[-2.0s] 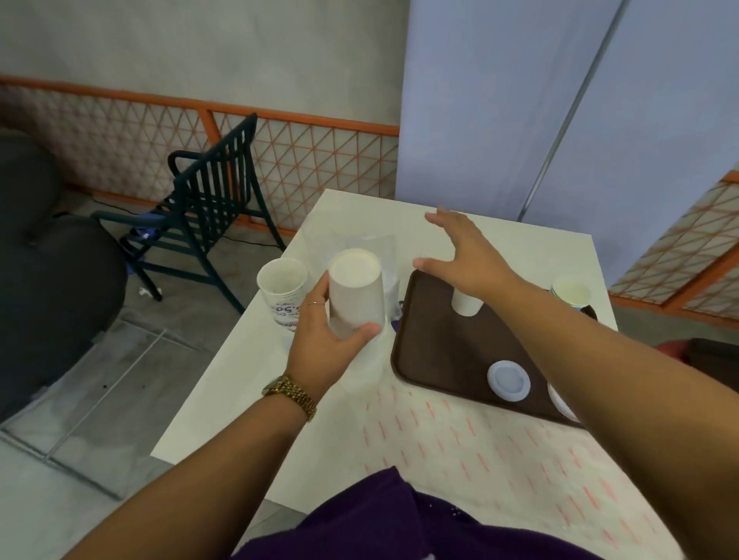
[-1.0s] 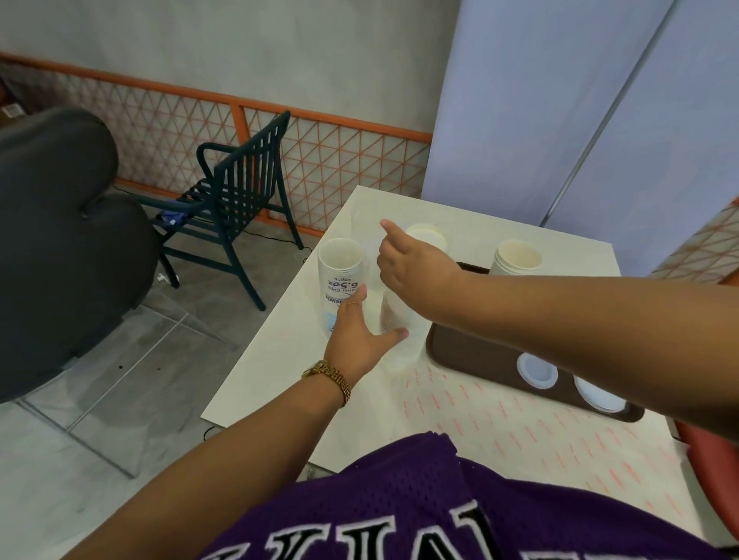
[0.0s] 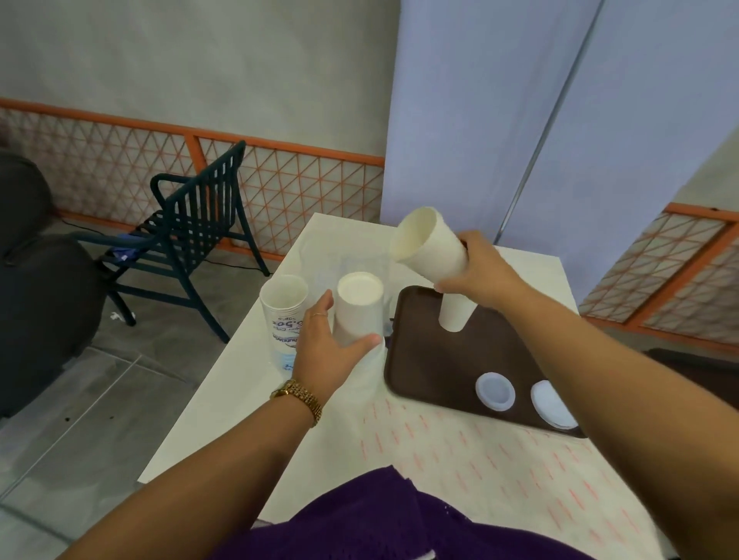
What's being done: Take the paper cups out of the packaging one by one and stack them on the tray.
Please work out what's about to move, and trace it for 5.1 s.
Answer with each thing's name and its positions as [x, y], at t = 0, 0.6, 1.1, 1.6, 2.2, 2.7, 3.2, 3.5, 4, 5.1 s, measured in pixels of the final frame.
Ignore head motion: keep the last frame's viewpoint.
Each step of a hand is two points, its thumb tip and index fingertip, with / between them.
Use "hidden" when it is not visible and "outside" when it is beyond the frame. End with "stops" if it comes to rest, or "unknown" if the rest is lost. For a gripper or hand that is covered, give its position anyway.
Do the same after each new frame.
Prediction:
nested white paper cups: [431, 246] [487, 247] [470, 270] [470, 270] [470, 270] [470, 270] hidden hidden hidden hidden
nested white paper cups: [359, 305] [363, 306] [364, 305] [361, 308] [363, 309] [365, 284] [421, 252] [483, 240] [481, 240] [465, 269]
nested white paper cups: hidden hidden hidden hidden hidden hidden [359, 309] [361, 309] [359, 312] [347, 348]
left hand: [380, 332]/[333, 289] [380, 339]/[345, 304] [379, 337]/[344, 301] [375, 342]/[338, 301] [361, 369]/[319, 326] [374, 353]/[333, 312] [389, 335]/[349, 291] [388, 337]/[351, 297] [387, 337]/[351, 300] [360, 366]/[321, 328]
right hand: [434, 287]/[448, 242] [463, 270]/[497, 251] [456, 302]/[502, 282] [399, 277]/[401, 262] [391, 356]/[376, 329] [380, 293]/[337, 268] [436, 287]/[437, 236] [458, 267]/[492, 241] [456, 260]/[493, 242] [346, 338]/[317, 314]

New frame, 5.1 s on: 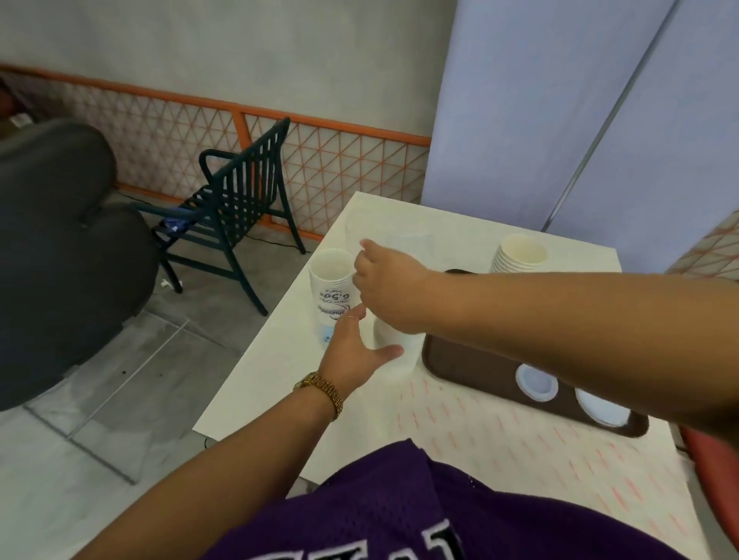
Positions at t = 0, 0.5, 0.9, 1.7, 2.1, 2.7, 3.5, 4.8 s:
nested white paper cups: [393, 323] [406, 280] [415, 249] [550, 223] [552, 208] [528, 243] [528, 243] hidden
white paper cup: hidden hidden hidden [403, 297] [402, 299] [402, 298] [404, 296] [506, 210]
left hand: [403, 342]/[365, 303] [391, 349]/[353, 307] [411, 323]/[366, 280] [429, 320]/[393, 281] [428, 321]/[392, 283] [426, 324]/[389, 286] [387, 343]/[357, 309] [428, 326]/[393, 281]
right hand: [392, 314]/[363, 288] [399, 310]/[379, 279] [454, 236]/[432, 217] [519, 251]/[549, 231] [521, 232]/[557, 214] [505, 294]/[524, 275] [402, 334]/[374, 299] [513, 250]/[529, 202]

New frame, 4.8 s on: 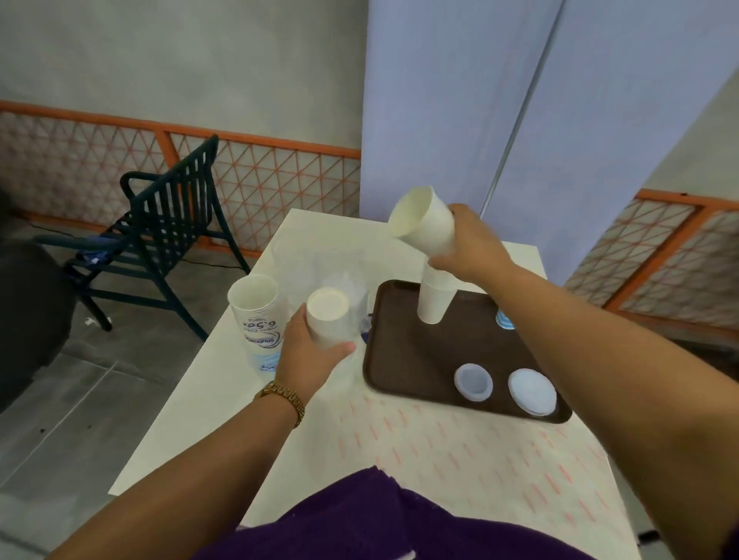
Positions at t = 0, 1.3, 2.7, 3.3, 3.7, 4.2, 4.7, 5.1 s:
stack of white paper cups: [436, 296] [438, 273] [375, 293] [405, 266] [429, 270] [425, 270] stops
white paper cup: [423, 223] [444, 241] hidden hidden hidden hidden hidden hidden
white paper cup: [330, 316] [336, 315] [333, 321] [333, 321] [333, 321] [333, 321] [333, 321] [324, 337]
left hand: [359, 344]/[321, 301] [360, 342]/[326, 306] [336, 364]/[298, 329] [340, 362]/[299, 329] [338, 371]/[300, 334] [334, 375]/[295, 338] [330, 361]/[295, 327] [328, 363]/[296, 330]
right hand: [432, 261]/[443, 214] [432, 271]/[453, 246] [354, 286]/[365, 257] [394, 276]/[415, 257] [412, 290]/[446, 272] [407, 302]/[436, 287] [376, 300]/[387, 290] [329, 346]/[302, 316]

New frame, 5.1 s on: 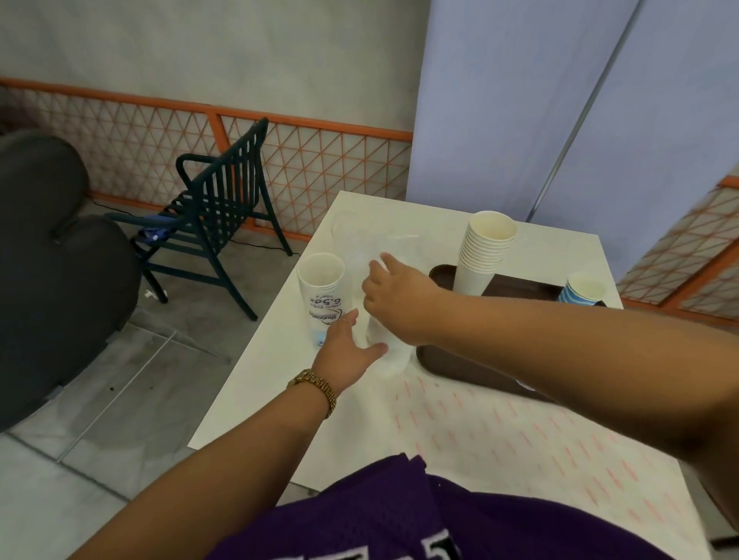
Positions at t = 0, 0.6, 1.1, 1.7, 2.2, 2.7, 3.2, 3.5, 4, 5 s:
white paper cup: [386, 318] [395, 268] [427, 238] [518, 180] [494, 223] [494, 223] [494, 223] [494, 223] [494, 223] hidden
nested white paper cups: hidden hidden [391, 298] [389, 300] [390, 298] [383, 306] [394, 292] [398, 281] [401, 270] [527, 208]
left hand: [389, 343]/[356, 309] [377, 349]/[344, 313] [416, 331]/[369, 286] [413, 327]/[379, 294] [414, 325]/[380, 292] [406, 329]/[365, 293] [390, 352]/[350, 318] [385, 350]/[345, 314] [412, 332]/[369, 293] [412, 327]/[378, 296]
right hand: [393, 326]/[366, 295] [390, 299]/[364, 268] [464, 227]/[439, 196] [486, 207]/[531, 178] [485, 240]/[530, 205] [403, 316]/[359, 267] [378, 347]/[382, 287] [397, 307]/[375, 279] [419, 238]/[406, 222] [501, 221]/[523, 197]

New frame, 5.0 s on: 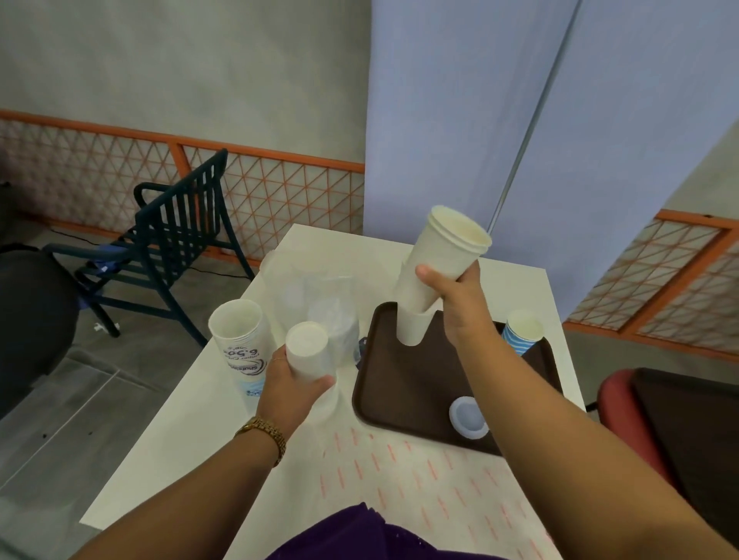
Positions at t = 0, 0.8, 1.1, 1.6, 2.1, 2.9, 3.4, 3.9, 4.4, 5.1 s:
nested white paper cups: [442, 256] [426, 259] [426, 259] [426, 259] [426, 259] [426, 259] hidden hidden hidden hidden
nested white paper cups: [309, 350] [309, 353] [311, 350] [301, 376] [308, 336] [360, 291] [446, 201] [432, 251] stops
left hand: [335, 378]/[301, 344] [335, 377]/[296, 344] [336, 379]/[302, 342] [315, 398]/[276, 364] [307, 402]/[266, 368] [331, 374]/[297, 344] [338, 372]/[307, 342] [341, 369]/[309, 340] [328, 392]/[289, 359] [297, 411]/[261, 380]
right hand: [414, 271]/[443, 243] [417, 301]/[467, 280] [385, 381]/[403, 357] [319, 377]/[285, 349] [315, 365]/[283, 336] [364, 333]/[374, 286] [413, 230]/[460, 205] [422, 303]/[468, 296] [322, 343]/[320, 310] [327, 366]/[298, 340]

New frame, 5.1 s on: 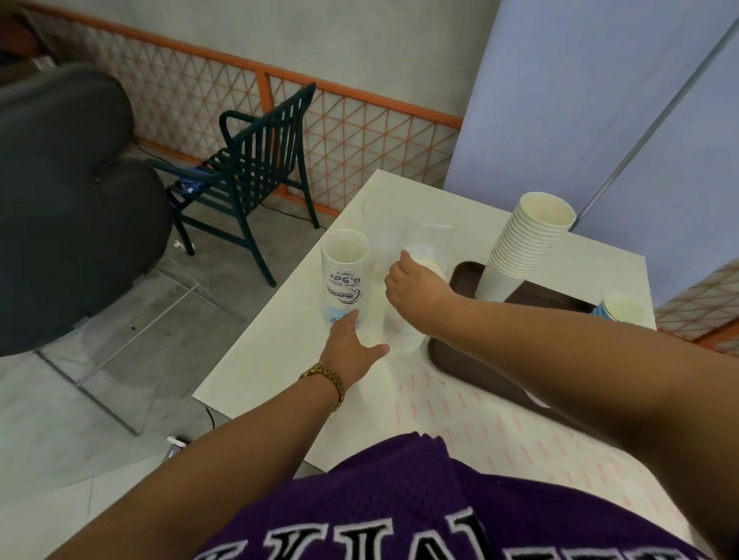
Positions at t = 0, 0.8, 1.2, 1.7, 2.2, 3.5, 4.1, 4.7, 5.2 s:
nested white paper cups: [418, 289] [471, 247] [520, 208] [585, 158] [551, 203] [551, 203] [551, 203] hidden hidden
nested white paper cups: hidden [413, 290] [412, 290] [412, 293] [414, 292] [419, 293] [475, 260] [601, 144] [555, 194]
left hand: [388, 343]/[353, 310] [437, 320]/[402, 280] [434, 314]/[403, 283] [435, 314]/[403, 284] [436, 317]/[406, 284] [412, 335]/[376, 297] [435, 319]/[403, 287] stops
right hand: [421, 308]/[396, 278] [488, 277]/[493, 225] [493, 242]/[533, 206] [541, 186]/[593, 169] [497, 318]/[529, 310] [450, 283]/[427, 257] [493, 290]/[508, 244] [551, 177]/[606, 160] [541, 254]/[582, 257]

